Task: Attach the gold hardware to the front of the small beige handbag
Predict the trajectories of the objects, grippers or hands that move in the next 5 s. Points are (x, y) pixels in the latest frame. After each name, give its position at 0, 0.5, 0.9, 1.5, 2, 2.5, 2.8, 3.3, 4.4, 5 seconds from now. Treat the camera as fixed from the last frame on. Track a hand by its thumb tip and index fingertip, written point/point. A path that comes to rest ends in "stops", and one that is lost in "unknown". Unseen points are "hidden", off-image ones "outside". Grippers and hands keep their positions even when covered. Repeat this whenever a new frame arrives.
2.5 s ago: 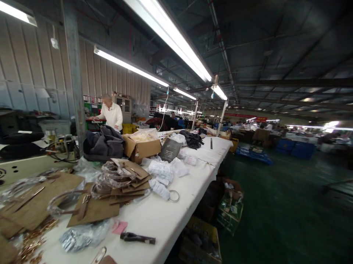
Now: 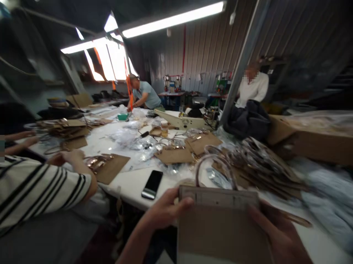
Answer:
small beige handbag panel with handle: (221, 224) (206, 241) (202, 215) (195, 213) (196, 217) (196, 217) (196, 216) (195, 216) stops
left hand: (194, 203)/(195, 203) (188, 213)/(187, 217) (185, 195)/(179, 199) (181, 194)/(178, 191) (178, 197)/(176, 195) (180, 198)/(180, 193) (180, 198)/(180, 192) (179, 197)/(180, 193) (187, 197)/(186, 186) (188, 196)/(186, 190)
right hand: (246, 205)/(240, 196) (228, 220)/(224, 217) (216, 195)/(214, 189) (210, 196)/(210, 195) (209, 196)/(208, 189) (208, 197)/(207, 189) (209, 197)/(210, 187) (213, 199)/(217, 186) (202, 203)/(197, 195) (203, 205)/(203, 193)

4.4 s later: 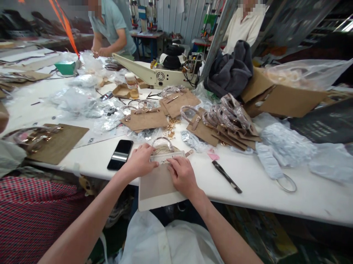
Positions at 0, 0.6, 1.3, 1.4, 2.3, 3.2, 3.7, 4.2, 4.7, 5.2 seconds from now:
small beige handbag panel with handle: (160, 180) (162, 179) (160, 183) (160, 183) (158, 185) (161, 185) stops
left hand: (156, 164)/(155, 152) (157, 162)/(156, 157) (158, 167)/(161, 162) (160, 169)/(162, 163) (157, 169)/(163, 165) (158, 170)/(161, 165) stops
right hand: (171, 167)/(167, 160) (172, 168)/(171, 158) (170, 171)/(169, 164) (170, 171)/(168, 166) (166, 170)/(163, 167) (169, 163)/(164, 163) (166, 161)/(164, 163) (167, 167)/(164, 167) (167, 166)/(165, 170) (163, 164)/(161, 165)

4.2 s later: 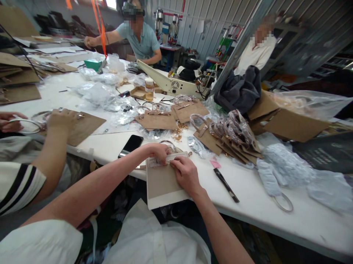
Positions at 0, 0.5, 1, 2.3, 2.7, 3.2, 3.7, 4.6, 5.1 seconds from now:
right hand: (174, 164)/(170, 164) (173, 164)/(171, 166) (170, 161)/(168, 162) (171, 164)/(169, 162) (211, 147)/(206, 146) (212, 147)/(207, 146) (175, 162)/(171, 164) (176, 164)/(168, 161) (175, 166)/(167, 164)

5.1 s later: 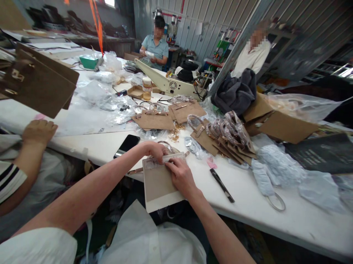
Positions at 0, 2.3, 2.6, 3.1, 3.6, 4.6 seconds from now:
black metal hand tool: (222, 186) (180, 156) (179, 158) (169, 148) (178, 157) (169, 148)
right hand: (172, 167)/(164, 164) (181, 141)/(182, 156) (179, 142)/(181, 158) (164, 127)/(172, 140) (177, 141)/(179, 157) (159, 129)/(169, 143)

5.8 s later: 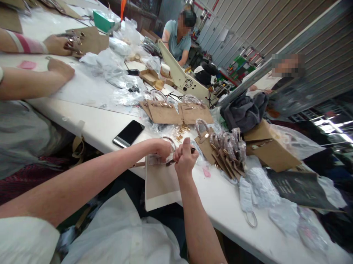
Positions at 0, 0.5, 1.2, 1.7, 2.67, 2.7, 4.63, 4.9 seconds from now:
small beige handbag panel with handle: (163, 180) (165, 180) (165, 180) (164, 180) (168, 181) (167, 181) (177, 158) (166, 182)
black metal hand tool: (181, 157) (186, 158) (184, 153) (178, 155) (205, 171) (203, 171) (209, 183) hidden
right hand: (189, 137)/(186, 154) (198, 140)/(192, 157) (192, 131)/(189, 149) (181, 132)/(181, 150) (200, 164)/(202, 171) (200, 163)/(201, 169) (183, 157)/(184, 150) (189, 163)/(186, 157)

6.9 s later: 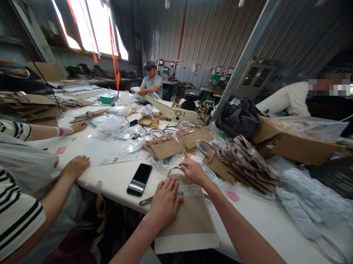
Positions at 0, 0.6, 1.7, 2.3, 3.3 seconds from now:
right hand: (181, 166)/(178, 167) (167, 166)/(164, 164) (167, 164)/(167, 165) (167, 160)/(169, 163) (189, 190)/(189, 193)

